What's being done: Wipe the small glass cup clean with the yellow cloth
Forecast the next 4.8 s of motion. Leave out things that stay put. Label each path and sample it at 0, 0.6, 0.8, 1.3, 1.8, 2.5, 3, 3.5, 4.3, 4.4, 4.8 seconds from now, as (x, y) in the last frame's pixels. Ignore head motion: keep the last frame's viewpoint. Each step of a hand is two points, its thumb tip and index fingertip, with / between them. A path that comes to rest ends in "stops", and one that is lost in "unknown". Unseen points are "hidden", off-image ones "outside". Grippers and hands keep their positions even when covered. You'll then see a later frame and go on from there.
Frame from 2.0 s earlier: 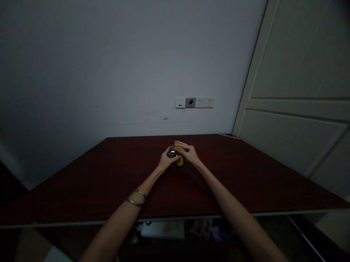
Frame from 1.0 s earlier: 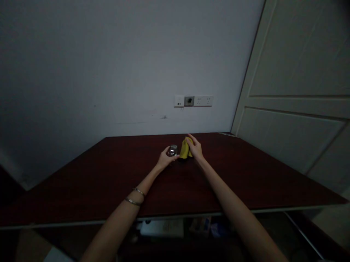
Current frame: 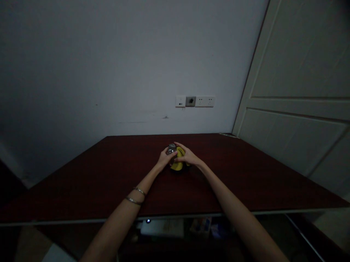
yellow cloth: (178, 160) (182, 159) (183, 158) (184, 161) (182, 163) (182, 156) (180, 151) (176, 150) stops
left hand: (177, 152)/(174, 148) (176, 154)/(175, 148) (176, 156)/(169, 143) (178, 160)/(173, 143) (179, 158)/(175, 147) (182, 161)/(178, 148) (180, 159)/(176, 148) unknown
right hand: (176, 160)/(174, 142) (176, 156)/(178, 142) (177, 152)/(178, 143) (176, 152)/(175, 148) (177, 150)/(175, 151) (179, 146)/(178, 145) (179, 146)/(180, 140) (176, 152)/(173, 146) stops

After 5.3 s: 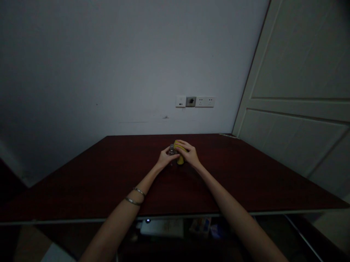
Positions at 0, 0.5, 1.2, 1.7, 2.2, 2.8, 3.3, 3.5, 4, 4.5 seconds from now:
left hand: (179, 155)/(176, 147) (180, 157)/(175, 147) (180, 157)/(173, 148) (180, 160)/(174, 148) (181, 162)/(175, 147) (181, 162)/(177, 146) (182, 164)/(178, 148) (180, 162)/(176, 148) (177, 158)/(174, 147) (177, 159)/(173, 147)
right hand: (178, 148)/(175, 144) (178, 149)/(176, 144) (178, 148)/(176, 145) (179, 147)/(178, 144) (180, 146)/(179, 144) (179, 146)/(177, 144) (178, 148)/(175, 147) (176, 151)/(172, 149) (173, 156)/(168, 154) (174, 154)/(170, 151)

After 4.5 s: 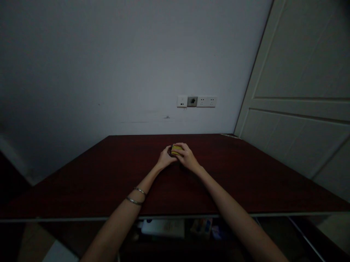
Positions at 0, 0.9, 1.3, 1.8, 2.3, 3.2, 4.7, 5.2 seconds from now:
yellow cloth: (177, 150) (179, 151) (185, 152) (184, 157) (183, 161) (183, 163) (186, 155) (181, 153)
right hand: (175, 154)/(171, 151) (178, 151)/(176, 148) (186, 142)/(185, 141) (184, 145)/(182, 142) (180, 154)/(178, 141) (177, 157)/(179, 144) (181, 145)/(185, 143) (179, 147)/(178, 142)

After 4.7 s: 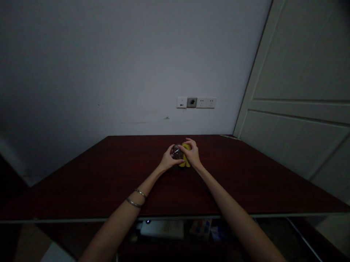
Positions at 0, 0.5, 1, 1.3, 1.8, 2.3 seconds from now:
yellow cloth: (185, 156) (180, 154) (183, 154) (182, 154) stops
left hand: (184, 161)/(176, 146) (180, 155)/(173, 144) (182, 159)/(176, 144) stops
right hand: (180, 146)/(184, 144) (179, 147)/(177, 143) (182, 145)/(179, 142) (180, 147)/(177, 144) (176, 152)/(173, 149) (177, 151)/(174, 149)

